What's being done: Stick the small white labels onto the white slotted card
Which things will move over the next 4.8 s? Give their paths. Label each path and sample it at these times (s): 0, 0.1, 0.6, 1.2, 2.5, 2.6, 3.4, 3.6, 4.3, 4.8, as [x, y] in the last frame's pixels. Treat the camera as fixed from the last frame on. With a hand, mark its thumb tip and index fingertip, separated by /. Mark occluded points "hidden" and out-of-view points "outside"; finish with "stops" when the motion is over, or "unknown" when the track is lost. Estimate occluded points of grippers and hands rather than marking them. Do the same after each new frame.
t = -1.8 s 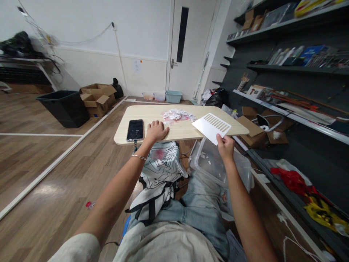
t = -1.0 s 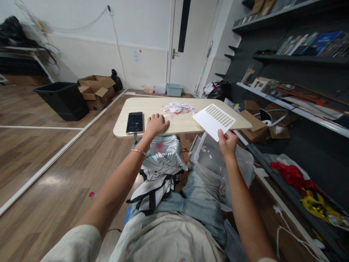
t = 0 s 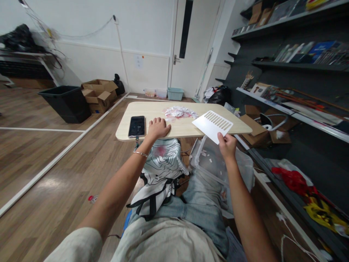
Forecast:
white slotted card: [213, 126] [213, 126] [209, 127] [188, 129] [200, 117] [200, 117] [199, 115] [201, 114] [198, 117] [196, 118]
right hand: [218, 133]/[219, 140] [218, 133]/[219, 141] [212, 136]/[214, 144] [187, 136]/[187, 146] [204, 121]/[206, 130] [205, 120]/[206, 129] [205, 116]/[205, 121] [206, 116]/[205, 121] [204, 118]/[206, 122] [203, 119]/[204, 123]

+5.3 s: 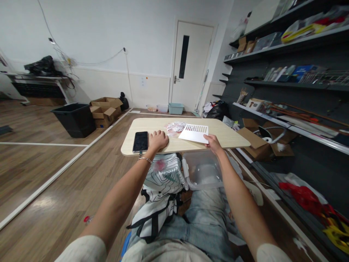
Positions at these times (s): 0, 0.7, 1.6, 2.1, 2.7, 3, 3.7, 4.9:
white slotted card: [195, 133] [193, 133] [193, 134] [192, 135] [190, 138] [191, 138] [189, 139] [188, 140]
right hand: [201, 135]/[203, 138] [199, 135]/[201, 139] [201, 136]/[202, 140] [200, 137]/[202, 142] [198, 140]/[201, 145] [199, 139]/[201, 144] [197, 141]/[200, 146] [197, 142]/[201, 148]

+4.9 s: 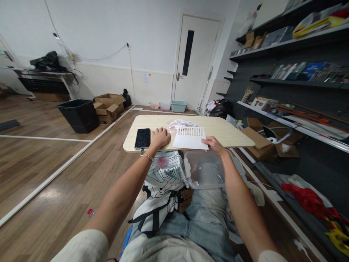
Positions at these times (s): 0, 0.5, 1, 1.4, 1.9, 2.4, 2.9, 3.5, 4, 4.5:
white slotted card: [191, 138] [191, 137] [197, 132] [194, 134] [195, 135] [193, 135] [192, 135] [190, 138] stops
right hand: [199, 140]/[203, 146] [200, 139]/[203, 145] [205, 134]/[206, 138] [201, 136]/[204, 142] [202, 136]/[204, 141] [201, 137]/[203, 143] [200, 138]/[203, 143] [198, 140]/[202, 147] stops

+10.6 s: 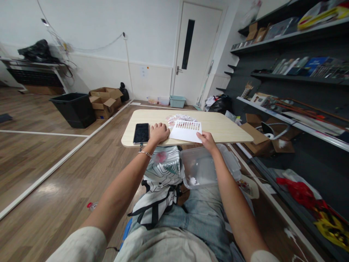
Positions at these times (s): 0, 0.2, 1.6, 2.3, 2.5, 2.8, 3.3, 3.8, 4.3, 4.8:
white slotted card: [186, 131] [186, 131] [186, 131] [186, 131] [186, 131] [186, 131] [186, 131] [188, 130] [192, 128] [200, 126]
right hand: [195, 132]/[198, 138] [194, 133]/[197, 139] [195, 132]/[198, 138] [195, 132]/[197, 138] [194, 132]/[198, 139] [195, 132]/[198, 139] [195, 132]/[197, 138] [196, 132]/[196, 136] [201, 128]/[200, 132] [208, 126]/[206, 130]

